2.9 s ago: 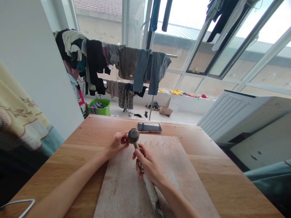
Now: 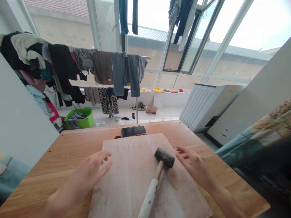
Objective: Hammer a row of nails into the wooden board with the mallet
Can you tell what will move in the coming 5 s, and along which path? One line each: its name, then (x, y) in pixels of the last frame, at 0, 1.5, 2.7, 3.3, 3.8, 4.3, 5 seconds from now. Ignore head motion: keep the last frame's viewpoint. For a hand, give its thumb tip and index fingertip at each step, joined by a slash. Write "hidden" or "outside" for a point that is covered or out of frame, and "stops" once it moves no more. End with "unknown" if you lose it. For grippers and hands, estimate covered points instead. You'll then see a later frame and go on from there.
rubber mallet: (157, 177) (157, 177) (157, 177) (157, 177) (157, 177) (157, 177) (170, 183)
wooden board: (143, 176) (140, 173) (143, 176) (119, 185) (80, 194) (135, 182) (137, 179)
metal nail: hidden hidden (140, 154) (140, 154) (140, 154) (140, 154) (147, 149)
left hand: (110, 161)/(112, 157) (126, 147)/(129, 148) (99, 185)/(107, 178) outside/(60, 205) outside outside/(84, 207) (140, 163)/(144, 161)
right hand: (177, 153)/(174, 148) (137, 141)/(138, 143) (168, 151)/(165, 149) (163, 182)/(157, 172) (128, 207)/(123, 188) (178, 185)/(174, 174) (167, 185)/(171, 184)

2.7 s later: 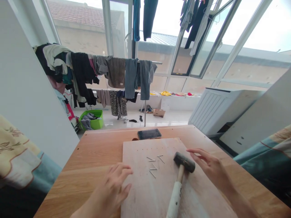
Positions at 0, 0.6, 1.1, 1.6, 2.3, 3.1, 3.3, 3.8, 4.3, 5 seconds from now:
rubber mallet: (179, 179) (179, 179) (179, 179) (179, 179) (193, 186) (201, 182) (204, 180) (197, 168) (197, 170) (197, 171)
wooden board: (165, 177) (140, 184) (106, 190) (156, 183) (158, 179) stops
metal nail: (160, 156) (160, 156) (160, 156) (160, 156) (166, 152) (173, 147) (172, 147) (172, 145) (172, 147) (175, 149)
left hand: (127, 181)/(133, 176) (95, 215)/(95, 196) outside/(46, 207) (116, 212)/(117, 200) (160, 165)/(164, 163) (172, 149)/(176, 148) (172, 149)/(176, 148) (172, 150)/(174, 144) (172, 150)/(176, 144) (167, 159)/(167, 153)
right hand: (190, 155)/(186, 153) (185, 185)/(178, 175) (154, 205)/(146, 187) (202, 189)/(195, 178) (193, 188)/(194, 188) (193, 175)/(189, 170) (191, 167)/(192, 170) (188, 146)/(187, 153) (187, 153)/(186, 158) (187, 151)/(187, 156)

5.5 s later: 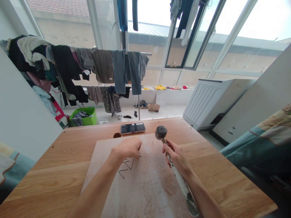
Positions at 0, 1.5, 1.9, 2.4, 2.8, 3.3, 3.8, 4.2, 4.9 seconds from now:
rubber mallet: (171, 163) (164, 164) (164, 164) (165, 163) (165, 163) (168, 162) (156, 164) stops
metal nail: (140, 156) (146, 141) (146, 140) (144, 143) stops
metal nail: (132, 163) (132, 163) (132, 163) (132, 163) (136, 153) (139, 143) (140, 142) (139, 143) (137, 144)
left hand: (136, 158)/(137, 154) (146, 143)/(148, 139) (145, 144)/(148, 139) (139, 157)/(143, 150) (137, 160)/(142, 160) (139, 144)/(141, 144) (139, 144)/(141, 143) (138, 145)/(141, 142) (117, 160)/(120, 159)
right hand: (162, 143)/(163, 148) (155, 147)/(152, 146) (154, 148)/(152, 149) (156, 147)/(153, 148) (156, 147)/(155, 151) (157, 144)/(157, 148) (146, 144)/(146, 150) (145, 148)/(144, 151) (146, 147)/(147, 153)

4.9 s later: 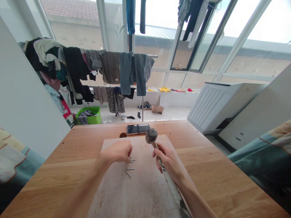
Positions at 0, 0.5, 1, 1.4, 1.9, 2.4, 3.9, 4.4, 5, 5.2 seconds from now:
rubber mallet: (163, 165) (162, 166) (160, 164) (154, 162) (154, 159) (156, 154) (161, 156) (163, 155) (160, 158) (156, 157)
metal nail: (130, 157) (138, 146) (141, 144) (139, 144) (140, 143) (140, 144) hidden hidden hidden hidden
metal nail: (132, 160) (132, 160) (132, 160) (132, 160) (132, 160) (132, 160) (131, 141) (133, 143) stops
left hand: (124, 160)/(127, 159) (135, 146)/(138, 148) (139, 145)/(142, 146) (139, 146)/(144, 142) (139, 146)/(143, 141) (135, 145)/(137, 146) (131, 142)/(133, 142) (132, 144)/(133, 145) (133, 145)/(134, 145) (132, 146)/(135, 143)
right hand: (153, 148)/(154, 154) (153, 148)/(153, 151) (152, 148)/(152, 154) (148, 151)/(145, 149) (150, 150)/(146, 149) (154, 148)/(150, 148) (157, 146)/(153, 144) (159, 145)/(155, 142) (155, 146)/(150, 144) (149, 144)/(146, 148)

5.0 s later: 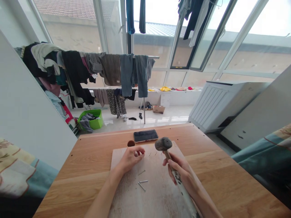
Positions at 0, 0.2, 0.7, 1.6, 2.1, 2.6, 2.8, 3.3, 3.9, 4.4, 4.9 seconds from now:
rubber mallet: (175, 171) (171, 171) (160, 176) (163, 176) (161, 176) (159, 178) (158, 178) (155, 182) (154, 182) (155, 182) (172, 181)
metal nail: (141, 172) (141, 172) (141, 172) (136, 154) (137, 159) (138, 155) (138, 155) (136, 157) stops
metal nail: (144, 181) (144, 181) (144, 181) (144, 181) (144, 181) (144, 181) (144, 181) (144, 181) (144, 181) (144, 181) (140, 171)
left hand: (143, 156)/(144, 155) (142, 156)/(145, 152) (143, 157)/(145, 151) (135, 157)/(138, 156) (134, 160)/(137, 161) (137, 157)/(140, 155) (137, 158)/(141, 154) (135, 158)/(137, 159) (136, 158)/(138, 158) (136, 159)/(137, 158) (138, 182)/(142, 183)
right hand: (168, 158)/(162, 155) (163, 158)/(158, 161) (152, 162)/(150, 165) (156, 160)/(153, 165) (154, 161)/(151, 164) (152, 163)/(148, 161) (151, 164)/(146, 163) (146, 167)/(142, 167) (147, 167)/(143, 167) (148, 167)/(145, 168) (157, 170)/(159, 175)

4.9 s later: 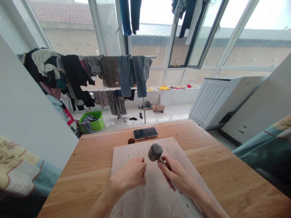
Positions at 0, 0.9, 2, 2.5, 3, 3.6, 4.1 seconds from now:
rubber mallet: (171, 173) (172, 183) (155, 172) (168, 183) (168, 184) (168, 183) (143, 172)
metal nail: (140, 166) (134, 151) (133, 154) stops
metal nail: (142, 181) (142, 181) (142, 181) (134, 166) (127, 154) stops
left hand: (139, 175)/(143, 177) (134, 154)/(138, 151) (133, 155)/(133, 150) (145, 186)/(148, 187) (126, 155)/(130, 154) (128, 155)/(131, 154) (128, 155)/(130, 151)
right hand: (156, 163)/(159, 168) (160, 174)/(159, 176) (143, 160)/(143, 163) (157, 176)/(155, 175) (157, 176)/(155, 175) (158, 174)/(156, 175) (132, 161)/(132, 162)

